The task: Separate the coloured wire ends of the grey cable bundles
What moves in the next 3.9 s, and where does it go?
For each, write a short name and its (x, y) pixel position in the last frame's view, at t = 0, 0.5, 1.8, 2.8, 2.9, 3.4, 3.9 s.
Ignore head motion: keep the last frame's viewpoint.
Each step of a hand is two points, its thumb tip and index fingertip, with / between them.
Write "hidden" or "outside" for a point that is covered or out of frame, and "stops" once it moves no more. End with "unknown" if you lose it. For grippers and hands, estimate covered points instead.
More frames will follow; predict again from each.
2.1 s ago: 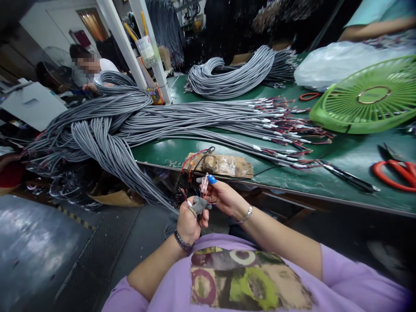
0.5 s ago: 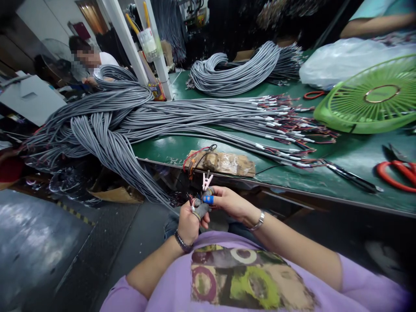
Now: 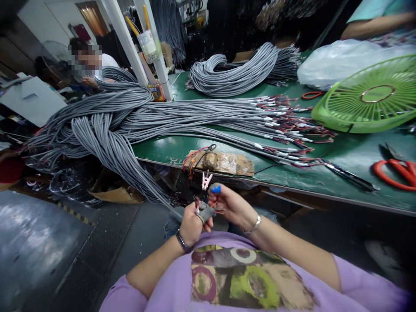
grey cable with coloured wire ends: (198, 204) (193, 198) (197, 204) (194, 195) (194, 194) (194, 195) (193, 199)
left hand: (213, 207)/(209, 216) (203, 198)/(202, 207) (211, 209)/(207, 218) (205, 196)/(202, 204) stops
right hand: (213, 189)/(216, 192) (211, 177)/(206, 188) (203, 201)/(207, 204) (211, 172)/(204, 184) (210, 172)/(204, 182) (212, 169)/(204, 180) (210, 172)/(203, 180)

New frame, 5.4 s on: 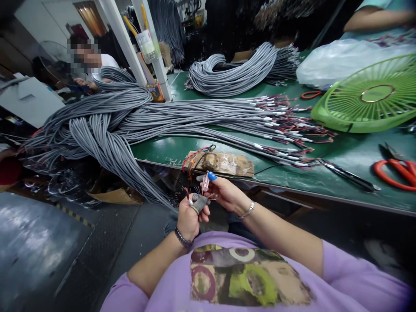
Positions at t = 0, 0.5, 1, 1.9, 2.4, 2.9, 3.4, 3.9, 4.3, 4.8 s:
grey cable with coloured wire ends: (194, 197) (196, 201) (199, 205) (194, 204) (194, 202) stops
left hand: (205, 196)/(204, 205) (206, 202)/(204, 211) (212, 208)/(210, 215) (205, 203)/(206, 211) (205, 202)/(207, 209) (207, 196)/(209, 202) (207, 197)/(208, 203) (208, 199)/(209, 205) (204, 194)/(205, 200) (203, 196)/(205, 203)
right hand: (207, 173)/(202, 181) (209, 182)/(206, 196) (208, 195)/(211, 201) (204, 198)/(208, 203) (217, 176)/(211, 188) (209, 170)/(203, 183) (208, 170)/(203, 182) (209, 170)/(203, 182) (209, 170)/(202, 182) (213, 170)/(202, 182)

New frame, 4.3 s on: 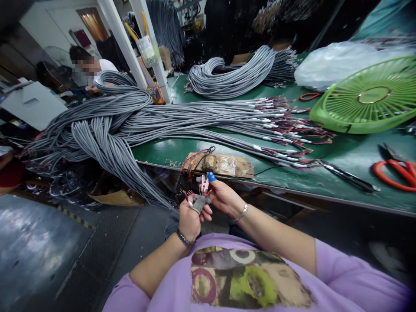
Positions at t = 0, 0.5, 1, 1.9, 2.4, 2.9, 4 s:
left hand: (203, 195)/(205, 202) (202, 198)/(205, 204) (202, 199)/(205, 206) (204, 198)/(208, 203) (203, 197)/(207, 204) (202, 203)/(206, 210) (205, 199)/(208, 204)

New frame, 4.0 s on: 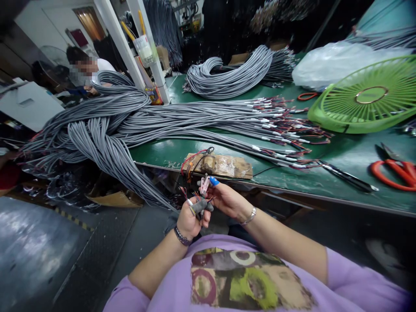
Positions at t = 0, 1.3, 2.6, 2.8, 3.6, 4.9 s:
left hand: (204, 200)/(208, 206) (209, 211)/(207, 216) (202, 206)/(203, 214) (199, 205)/(202, 214) (204, 201)/(205, 208) (202, 200)/(205, 206)
right hand: (210, 177)/(204, 186) (201, 206)/(207, 208) (199, 201)/(203, 204) (202, 199)/(207, 204) (210, 178)/(206, 189) (209, 178)/(207, 186)

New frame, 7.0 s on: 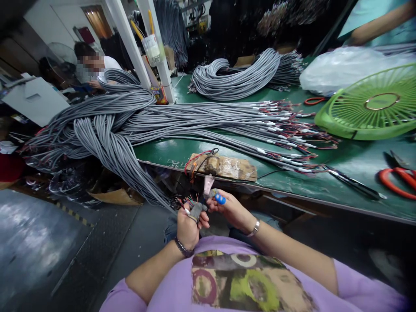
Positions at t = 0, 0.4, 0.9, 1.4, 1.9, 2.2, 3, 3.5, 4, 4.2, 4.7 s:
grey cable with coloured wire ends: (192, 204) (193, 205) (195, 206) (196, 201) (195, 204) (190, 208) (203, 214) (201, 208) (205, 211) (205, 213) (196, 212)
left hand: (200, 202)/(203, 208) (203, 207)/(203, 206) (204, 210)/(204, 206) (205, 204)/(206, 200) (204, 207)/(205, 203) (198, 204)/(204, 197) (208, 225)/(205, 202) (207, 218)/(202, 200) (208, 216)/(206, 205) (207, 217)/(206, 207) (208, 215)/(197, 195)
right hand: (214, 196)/(209, 198) (208, 200)/(211, 204) (213, 176)/(206, 188) (212, 175)/(204, 183) (216, 176)/(208, 187) (217, 190)/(215, 194) (209, 215)/(208, 211) (205, 247)/(191, 237) (204, 240)/(188, 235) (203, 239)/(190, 240) (206, 233)/(204, 230)

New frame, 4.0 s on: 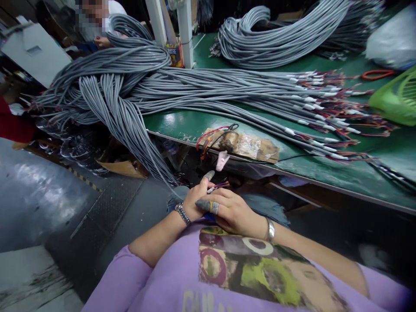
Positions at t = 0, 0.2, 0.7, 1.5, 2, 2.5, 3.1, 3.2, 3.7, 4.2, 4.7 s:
grey cable with coloured wire ends: (213, 187) (212, 189) (205, 187) (214, 189) (208, 183) (207, 181) (210, 180) (209, 179) (214, 178) stops
left hand: (216, 192)/(215, 182) (215, 193)/(214, 184) (217, 191)/(207, 172) (232, 198)/(222, 195) (216, 184)/(216, 189) (215, 182)/(215, 189) (218, 182)/(215, 189) (218, 180)/(215, 187) (222, 179)/(220, 186) (223, 181)/(219, 188) (223, 177)/(219, 185)
right hand: (212, 212)/(196, 205) (211, 211)/(198, 210) (215, 206)/(213, 204) (219, 189)/(225, 189) (223, 182)/(227, 186) (233, 169)/(228, 176) (229, 154)/(223, 164) (231, 153)/(221, 165) (228, 149)/(218, 159) (233, 149)/(218, 162) (227, 152)/(218, 161)

